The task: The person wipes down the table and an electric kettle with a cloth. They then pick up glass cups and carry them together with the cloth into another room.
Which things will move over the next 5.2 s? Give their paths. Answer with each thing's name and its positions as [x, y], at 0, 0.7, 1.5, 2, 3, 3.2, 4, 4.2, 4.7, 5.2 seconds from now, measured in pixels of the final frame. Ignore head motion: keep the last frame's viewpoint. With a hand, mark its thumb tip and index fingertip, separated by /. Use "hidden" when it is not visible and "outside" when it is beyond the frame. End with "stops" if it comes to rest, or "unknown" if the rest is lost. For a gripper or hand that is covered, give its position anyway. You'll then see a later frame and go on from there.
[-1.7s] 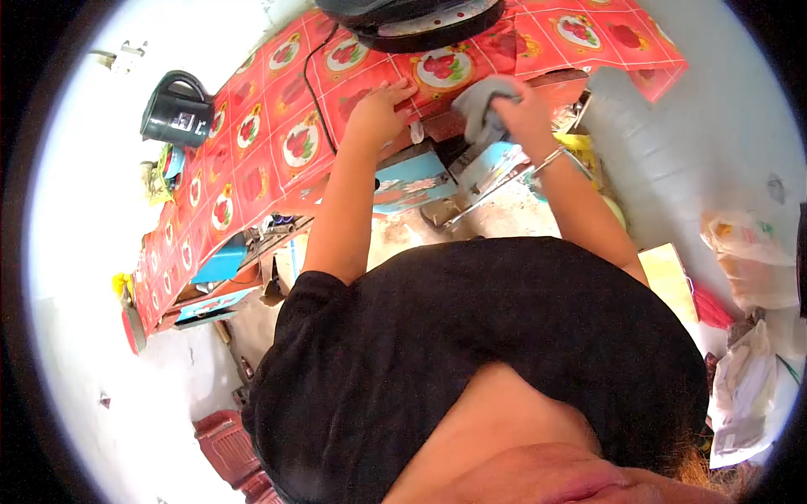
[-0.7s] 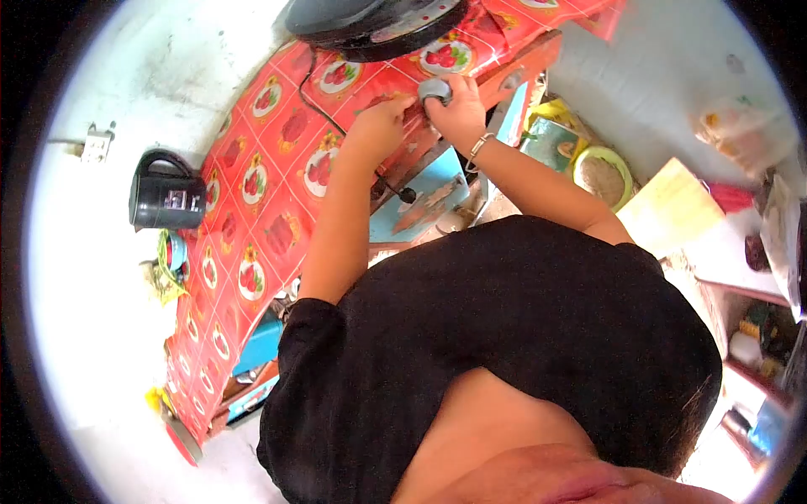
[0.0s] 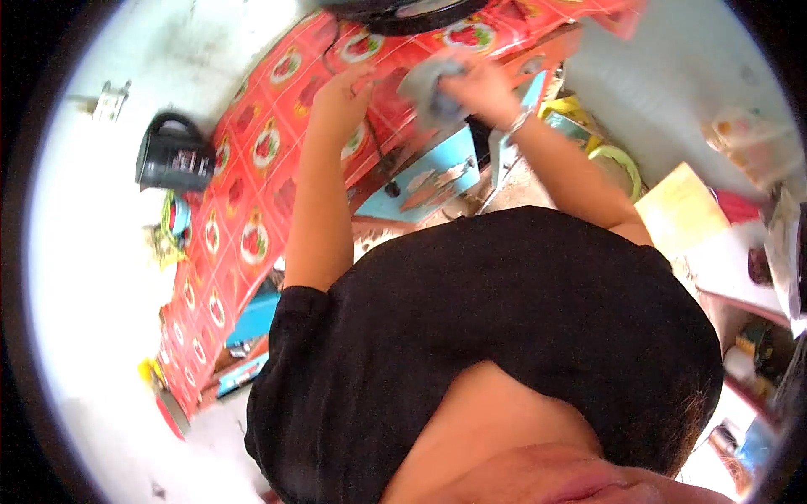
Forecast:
gray cloth: [431, 91] [368, 88] [486, 60] [421, 118] [332, 203] [367, 173] [384, 150] [345, 186] [290, 250] [319, 221]
black power cord with plug: [369, 122] [348, 122] [423, 82] [416, 65] stops
left hand: [371, 86]/[370, 71] [346, 135]/[346, 120] [426, 103]/[438, 75] [355, 114]/[356, 94] [321, 167]/[319, 155] [348, 159]/[344, 147] [386, 168]/[370, 139] [340, 198]/[325, 175] [296, 261]/[275, 240] [326, 226]/[299, 207]
right hand: [437, 85]/[433, 63] [359, 123]/[352, 118] [500, 48]/[498, 36] [430, 106]/[432, 94] [340, 215]/[324, 209] [373, 166]/[359, 155] [387, 151]/[375, 140] [346, 193]/[332, 184] [297, 261]/[288, 256] [327, 228]/[317, 225]

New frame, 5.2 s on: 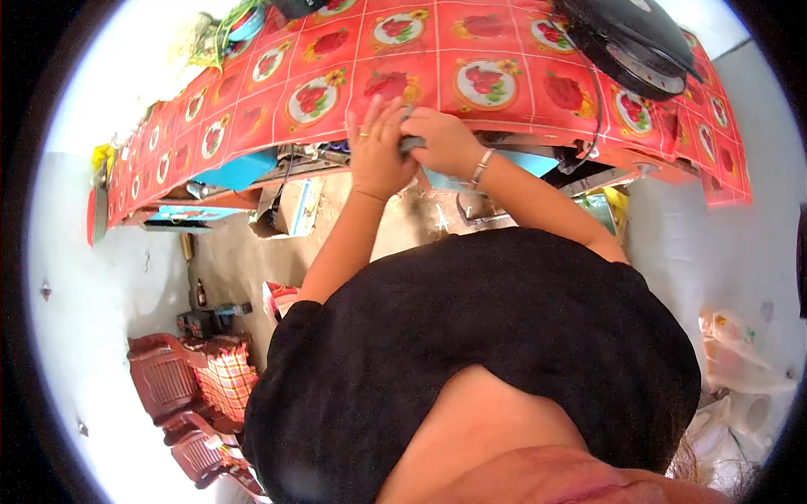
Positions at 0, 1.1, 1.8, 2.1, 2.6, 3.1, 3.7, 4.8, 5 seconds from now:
gray cloth: [411, 136] [531, 31] [517, 60] [513, 57] [497, 39] [488, 21] outside [395, 37] [430, 33]
left hand: [408, 144]/[403, 108] [493, 40]/[518, 2] [509, 81]/[509, 56] [508, 70]/[506, 44] [489, 46]/[490, 27] [475, 50]/[471, 17] [470, 58]/[457, 31] [471, 59]/[471, 39] [476, 76]/[479, 64]
right hand: [412, 148]/[405, 137] [538, 49]/[543, 28] [524, 88]/[536, 60] [515, 74]/[531, 46] [498, 52]/[516, 26] [486, 21]/outside outside [397, 42]/[385, 31] [445, 35]/[450, 37]

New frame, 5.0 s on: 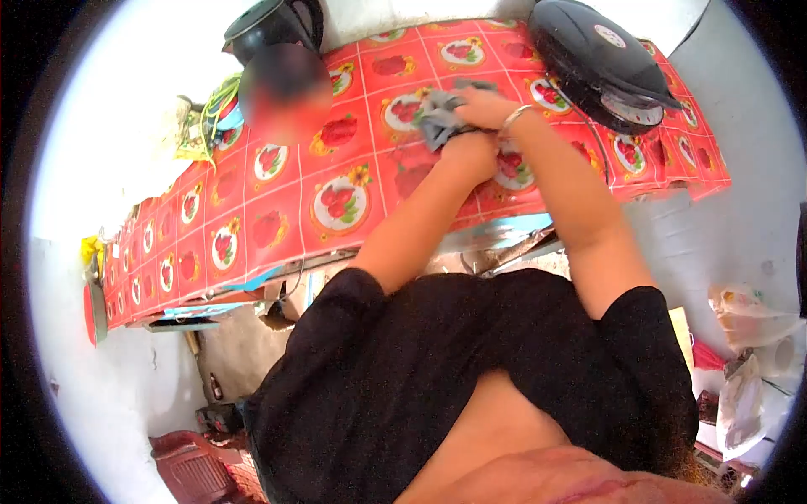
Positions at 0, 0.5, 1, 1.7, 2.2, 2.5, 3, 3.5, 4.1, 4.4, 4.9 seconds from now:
gray cloth: [443, 115] [542, 167] [543, 177] [442, 162] [262, 203] [205, 237] [198, 259] [215, 209] [221, 157] [258, 174] [293, 172]
left hand: [495, 154]/[492, 140] [503, 198]/[515, 169] [524, 223]/[522, 184] unknown
right hand: [460, 116]/[461, 115] [557, 176]/[549, 141] [538, 185]/[547, 152] [423, 188]/[425, 148] [250, 224]/[245, 196] [201, 268]/[196, 246] [184, 275]/[187, 248] [260, 151]/[271, 142] [297, 14]/[308, 22] [345, 74]/[360, 68] [393, 42]/[401, 38]

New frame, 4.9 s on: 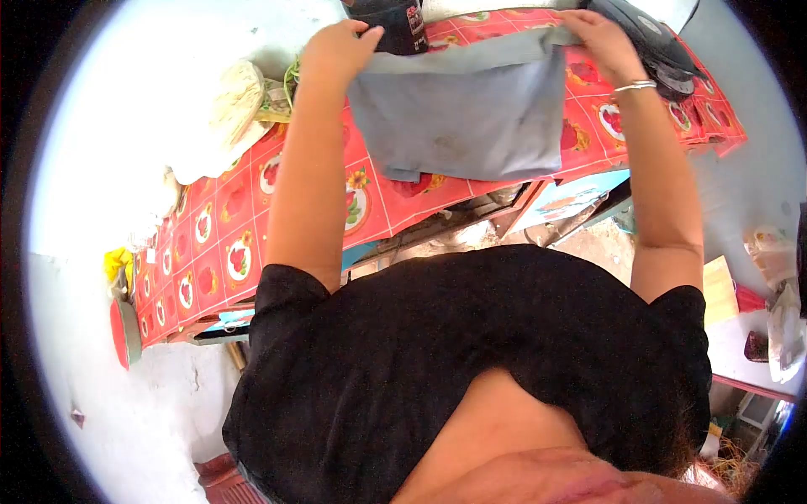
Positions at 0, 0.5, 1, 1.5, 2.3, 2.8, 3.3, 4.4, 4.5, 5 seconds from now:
gray cloth: [460, 111] [464, 124] [453, 106] [434, 88] [425, 93] [447, 120] [511, 119] [600, 116] [599, 114] [560, 118]
left hand: [378, 32]/[358, 30] [457, 150]/[447, 118] [450, 125]/[435, 98] [431, 99]/[417, 80] [428, 115]/[411, 91] [440, 170]/[439, 125] [510, 152]/[511, 110] [600, 144]/[600, 114] [597, 145]/[599, 115] [548, 160]/[555, 128]
right hand: [563, 16]/[555, 14] [482, 139]/[487, 108] unknown

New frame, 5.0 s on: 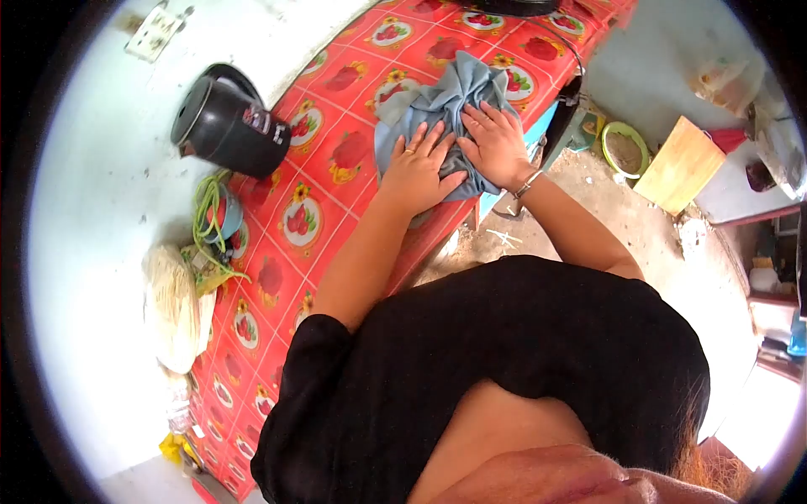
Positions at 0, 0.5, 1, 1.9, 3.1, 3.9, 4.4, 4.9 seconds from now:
gray cloth: [448, 123] [333, 192] [307, 227] [306, 224] [279, 219] [344, 31] [360, 70] [358, 63]
black electric kettle: [231, 123] [231, 123] [231, 123] [242, 126] [356, 84] [378, 110] [374, 107] [374, 99]
left hand: [461, 177]/[449, 136] [355, 239]/[331, 205] [313, 272]/[284, 250] [310, 269]/[279, 248] [231, 205]/[229, 198] [278, 18]/outside [300, 51]/[276, 44] [319, 88]/[280, 64]
right hand: [462, 139]/[464, 116] [341, 217]/[333, 178] [232, 109]/[237, 96] [231, 79]/[245, 66] [400, 16]/outside outside [267, 53]/[298, 43] [304, 78]/[290, 53]

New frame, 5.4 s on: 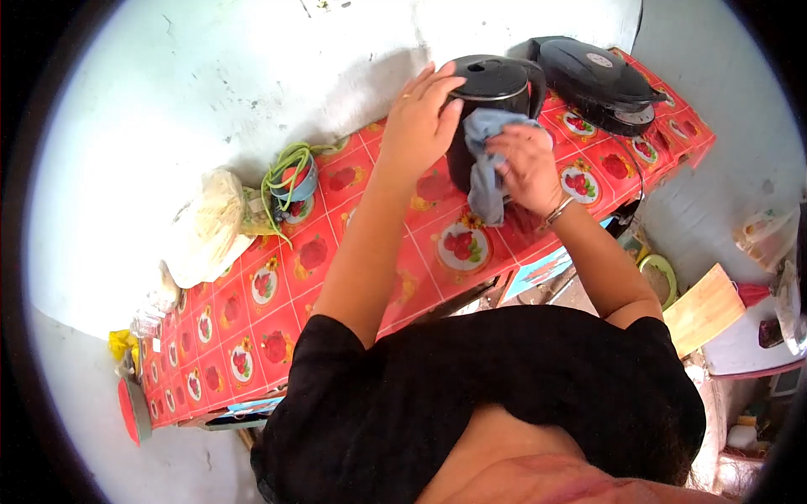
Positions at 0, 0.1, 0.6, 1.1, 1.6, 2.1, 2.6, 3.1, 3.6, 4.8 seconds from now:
gray cloth: [492, 154] [507, 137] [497, 154] [554, 142] [517, 81] [530, 94] [529, 104] [523, 85] [523, 127] [545, 128]
left hand: [454, 101]/[459, 79] [474, 106]/[482, 85] [482, 108]/[492, 86] [508, 104]/[479, 82] [480, 106]/[464, 81] [482, 109]/[467, 84] [480, 109]/[465, 84] [478, 108]/[463, 83] [477, 107]/[466, 81] [451, 84]/[453, 63]
right hand: [499, 165]/[491, 149] [529, 119]/[525, 99] [494, 159]/[531, 131] [572, 126]/[568, 117] [515, 54]/[513, 46] [501, 50]/[508, 50] [519, 76]/[512, 81] [518, 66]/[524, 51] [511, 108]/[512, 105] [543, 107]/[540, 108]

